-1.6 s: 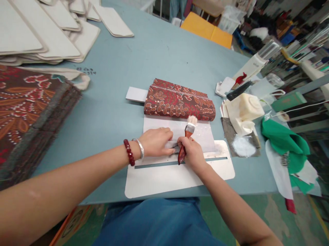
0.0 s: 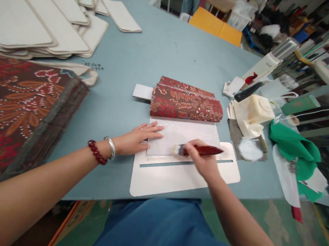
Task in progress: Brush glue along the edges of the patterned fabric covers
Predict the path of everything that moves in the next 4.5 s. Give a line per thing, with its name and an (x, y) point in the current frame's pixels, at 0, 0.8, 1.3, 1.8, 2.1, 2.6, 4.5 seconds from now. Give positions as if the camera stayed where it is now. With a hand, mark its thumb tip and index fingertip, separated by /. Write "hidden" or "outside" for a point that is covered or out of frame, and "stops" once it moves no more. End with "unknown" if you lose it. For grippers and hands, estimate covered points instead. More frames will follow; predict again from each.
red-handled glue brush: (196, 150) (167, 156) (159, 160) (217, 147) (187, 153) (199, 143) (273, 175)
red patterned fabric cover: (182, 137) (182, 137) (182, 137) (182, 137) (182, 137) (184, 138) (186, 106)
left hand: (148, 144)/(163, 138) (143, 146)/(163, 137) (146, 146)/(162, 138) (147, 145)/(163, 137) (148, 146)/(162, 137) (165, 144)/(163, 145) (254, 222)/(241, 205)
right hand: (189, 145)/(188, 150) (160, 155)/(162, 158) (152, 153)/(154, 158) (199, 144)/(198, 147) (179, 150)/(178, 156) (191, 144)/(188, 144) (276, 170)/(266, 158)

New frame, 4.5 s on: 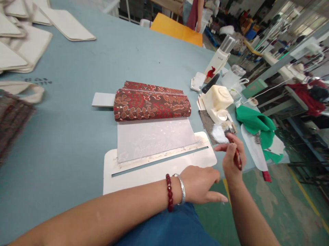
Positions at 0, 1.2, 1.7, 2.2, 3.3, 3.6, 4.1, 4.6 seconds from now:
red-handled glue brush: (234, 150) (231, 132) (149, 154) hidden (214, 137) (168, 139) (169, 140) (214, 138)
red patterned fabric cover: (155, 138) (155, 138) (155, 138) (155, 138) (155, 138) (156, 137) (156, 135) (154, 101)
left hand: (224, 195)/(215, 185) (129, 140)/(132, 140) (121, 153)/(134, 142) (119, 154)/(134, 142) (128, 153)/(136, 144) (139, 146)/(135, 149) (136, 137)/(134, 142) (122, 91)/(120, 94)
right hand: (234, 145)/(229, 137) (227, 128)/(227, 134) (139, 148)/(143, 156) unknown

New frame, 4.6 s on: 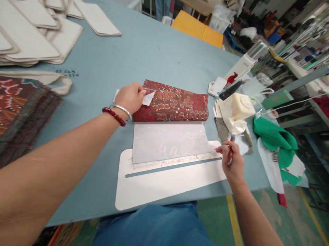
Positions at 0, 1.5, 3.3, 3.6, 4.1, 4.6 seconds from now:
red-handled glue brush: (231, 150) (214, 147) hidden (154, 160) (205, 148) (223, 150)
left hand: (143, 91)/(140, 94) (129, 153)/(149, 147) (136, 115)/(136, 116) (132, 154)/(148, 146) (131, 154)/(148, 146) (129, 154)/(148, 146)
right hand: (222, 148)/(223, 142) (197, 143)/(200, 154) unknown

